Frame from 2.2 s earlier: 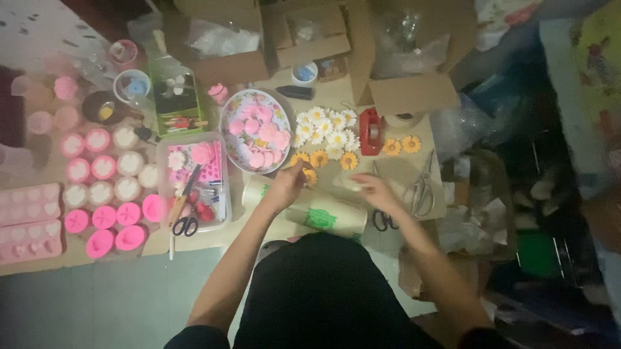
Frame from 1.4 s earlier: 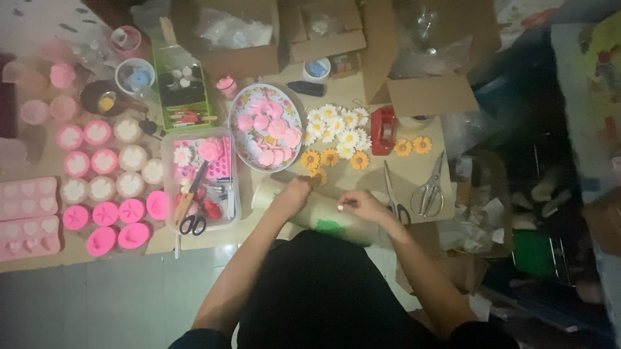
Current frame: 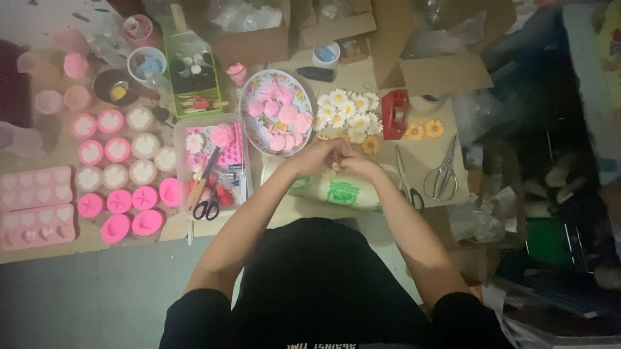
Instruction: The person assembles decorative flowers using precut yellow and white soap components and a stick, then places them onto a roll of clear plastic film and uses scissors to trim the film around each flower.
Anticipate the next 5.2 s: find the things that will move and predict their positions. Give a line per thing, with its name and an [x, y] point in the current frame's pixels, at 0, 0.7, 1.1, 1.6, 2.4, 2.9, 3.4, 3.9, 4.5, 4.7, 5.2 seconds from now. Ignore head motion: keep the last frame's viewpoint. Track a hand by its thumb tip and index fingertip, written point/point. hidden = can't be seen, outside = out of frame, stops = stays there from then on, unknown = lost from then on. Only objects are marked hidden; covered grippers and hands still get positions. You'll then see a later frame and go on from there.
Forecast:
yellow soap flower: [329, 166] [326, 178] [332, 174] [331, 175] [330, 181] stops
large black-handled scissors: [407, 183] [407, 183] [407, 183] [407, 183] [407, 183] [386, 231] [368, 194] [390, 191] [389, 191] [387, 190] [362, 202]
left hand: [337, 166]/[345, 152] [323, 161]/[331, 146] [322, 161]/[326, 150] [328, 178]/[327, 167] [329, 177]/[331, 174] [324, 170]/[324, 168] [322, 173]/[325, 166] [326, 176]/[331, 173] stops
right hand: [338, 164]/[329, 151] [335, 164]/[325, 166] [332, 184]/[327, 156] [334, 187]/[327, 171] [408, 213]/[418, 209] [404, 238]/[374, 258] [379, 195]/[361, 207] [401, 214]/[411, 186] [408, 205]/[409, 185] [402, 209]/[407, 183] [372, 219]/[378, 202]

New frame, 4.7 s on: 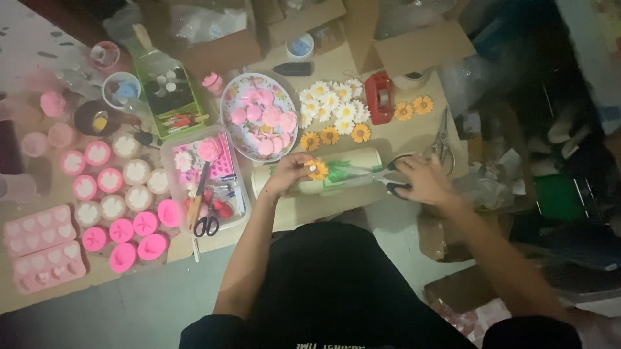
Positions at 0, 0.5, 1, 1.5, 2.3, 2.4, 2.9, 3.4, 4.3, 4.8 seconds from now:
yellow soap flower: [317, 170] [316, 171] [318, 171] [322, 149] [342, 136] [337, 133] [343, 144] [355, 169] [349, 192] [335, 164]
large black-handled scissors: [378, 174] [353, 191] [331, 197] [402, 182] [392, 234] stops
left hand: [314, 168]/[316, 163] [314, 169]/[317, 165] [315, 168]/[318, 164] [308, 145]/[316, 138] [329, 132]/[332, 125] [325, 129]/[327, 121] [327, 140]/[333, 135] [343, 168]/[356, 165] [341, 170]/[355, 165] [328, 166]/[337, 150]
right hand: [398, 191]/[399, 164] [369, 205]/[373, 187] [344, 213]/[350, 201] [397, 193]/[408, 198] [363, 155]/[357, 142] [350, 154]/[353, 157] [358, 141]/[354, 132] [366, 155]/[367, 145] [369, 180]/[364, 170] [373, 157]/[368, 132]

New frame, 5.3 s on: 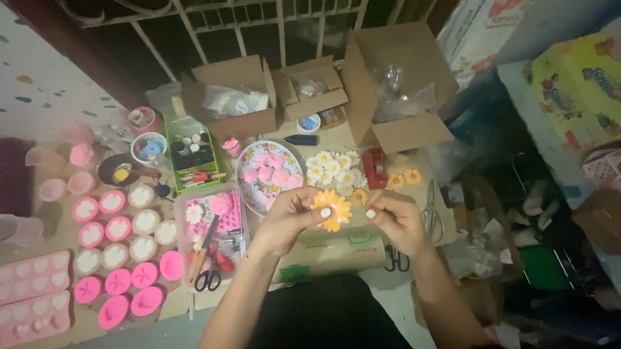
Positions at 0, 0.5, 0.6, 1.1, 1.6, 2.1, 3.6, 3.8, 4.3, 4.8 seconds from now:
yellow soap flower: [332, 209] [338, 207] [337, 206] [342, 208] [351, 208] [346, 212] [349, 220] [349, 222] [349, 224] [355, 228]
left hand: [327, 212]/[331, 200] [339, 213]/[336, 196] [338, 212]/[336, 196] [340, 215]/[342, 199] [348, 222]/[327, 176] [345, 221]/[330, 183] [345, 227]/[346, 206] [345, 230]/[347, 211] [347, 230]/[349, 211] [345, 237]/[359, 210]
right hand: [366, 214]/[372, 218] [342, 200]/[339, 201] [342, 200]/[338, 197] [327, 217]/[324, 223] [360, 221]/[360, 213] [352, 219]/[357, 193] [369, 214]/[370, 209] [374, 207]/[375, 206] [361, 217]/[351, 204] [357, 220]/[338, 223]

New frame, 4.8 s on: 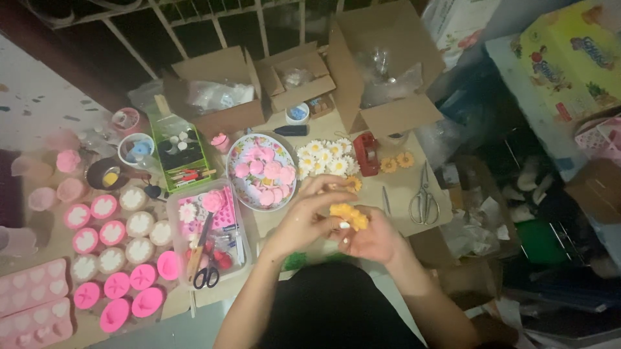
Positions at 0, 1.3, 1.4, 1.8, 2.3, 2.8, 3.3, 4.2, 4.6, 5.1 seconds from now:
yellow soap flower: [349, 216] [346, 194] [350, 192] [352, 194] [398, 184] [400, 177] stops
roll of clear plastic film with green print: [318, 247] [318, 247] [318, 247] [318, 247] [318, 247] [318, 247] [315, 234] [301, 249] stops
left hand: [339, 225]/[352, 198] [332, 191]/[340, 187] [335, 192]/[343, 188] [346, 196]/[344, 193] [337, 208]/[337, 203] [237, 264]/[235, 260] [278, 243]/[271, 234] [338, 232]/[338, 228] stops
right hand: [353, 207]/[333, 211] [345, 213]/[354, 178] [347, 213]/[356, 177] [350, 213]/[356, 177] [386, 192]/[394, 180] [392, 186]/[408, 171] [360, 228]/[354, 226] [356, 241]/[353, 234] [355, 239]/[357, 228] [352, 228]/[352, 225]

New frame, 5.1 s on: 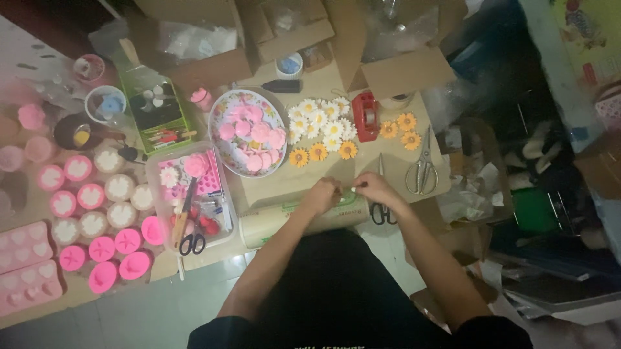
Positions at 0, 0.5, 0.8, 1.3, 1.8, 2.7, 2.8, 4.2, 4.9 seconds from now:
yellow soap flower: [347, 149] [347, 149] [347, 149] [347, 149] [350, 144] [332, 174] [331, 174] [338, 181] [340, 184]
roll of clear plastic film with green print: [305, 219] [302, 218] [303, 213] [308, 207] [307, 213] stops
left hand: [338, 196]/[339, 193] [349, 190]/[350, 183] [346, 183]/[346, 180] [334, 159]/[338, 158] [328, 154]/[333, 149] [342, 173]/[345, 167] [339, 169]/[342, 164] [338, 152]/[338, 151] [337, 157]/[336, 157]
right hand: [355, 190]/[355, 187] [354, 184]/[352, 179] [353, 211]/[358, 200] [352, 192]/[348, 190] [346, 141]/[352, 145] [342, 166]/[337, 161] [342, 170]/[336, 165] [341, 193]/[348, 152] [342, 192]/[343, 157]

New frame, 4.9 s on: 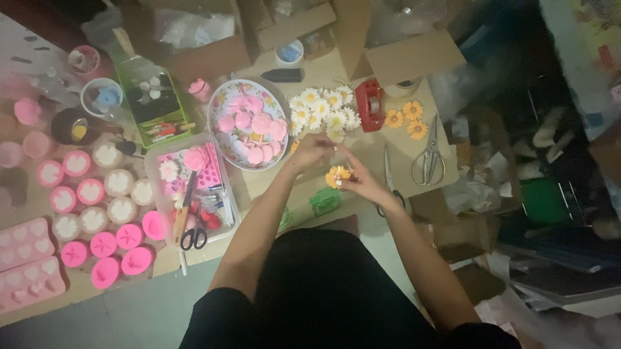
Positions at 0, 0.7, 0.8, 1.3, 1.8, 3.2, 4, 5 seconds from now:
yellow soap flower: [338, 176] [337, 171] [337, 170] [337, 171] [339, 173] [339, 174] [337, 164] [337, 162]
left hand: [335, 149]/[335, 149] [325, 183]/[322, 178] [327, 181]/[323, 178] [326, 180]/[323, 177] [316, 171]/[314, 172] [333, 164]/[337, 162] [334, 162]/[332, 164] [334, 156]/[334, 159]
right hand: [340, 184]/[341, 148] [340, 177]/[333, 161] [340, 177]/[333, 161] [341, 177]/[335, 161] [342, 180]/[338, 161] [341, 179]/[334, 167] [386, 191]/[396, 195] [406, 201]/[409, 179]

